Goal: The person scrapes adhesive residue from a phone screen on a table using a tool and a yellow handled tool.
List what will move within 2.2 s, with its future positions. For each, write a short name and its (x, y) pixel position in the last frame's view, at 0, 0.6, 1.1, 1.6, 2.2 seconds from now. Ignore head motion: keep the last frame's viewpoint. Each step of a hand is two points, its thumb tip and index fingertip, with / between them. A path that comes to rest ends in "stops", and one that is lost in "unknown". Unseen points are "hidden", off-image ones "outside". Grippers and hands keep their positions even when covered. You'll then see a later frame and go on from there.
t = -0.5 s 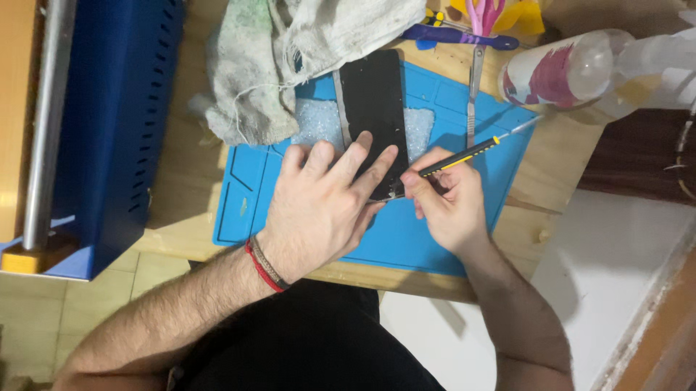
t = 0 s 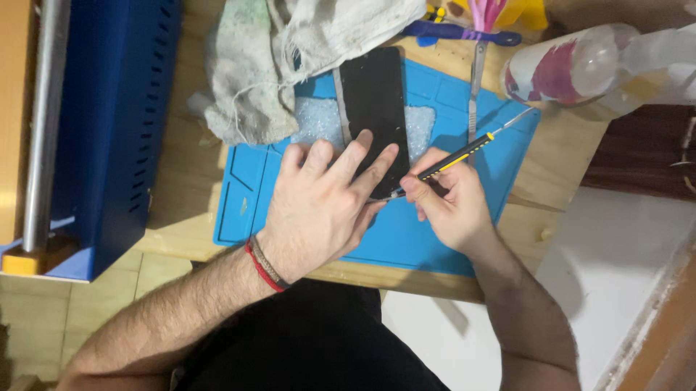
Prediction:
black and yellow metal pry tool: (459, 155) (461, 156) (460, 161) (461, 163) (474, 155)
right hand: (404, 177)/(412, 182) (406, 175)/(417, 185) (404, 178)/(415, 190) (405, 177)/(414, 195) (417, 169)/(425, 184)

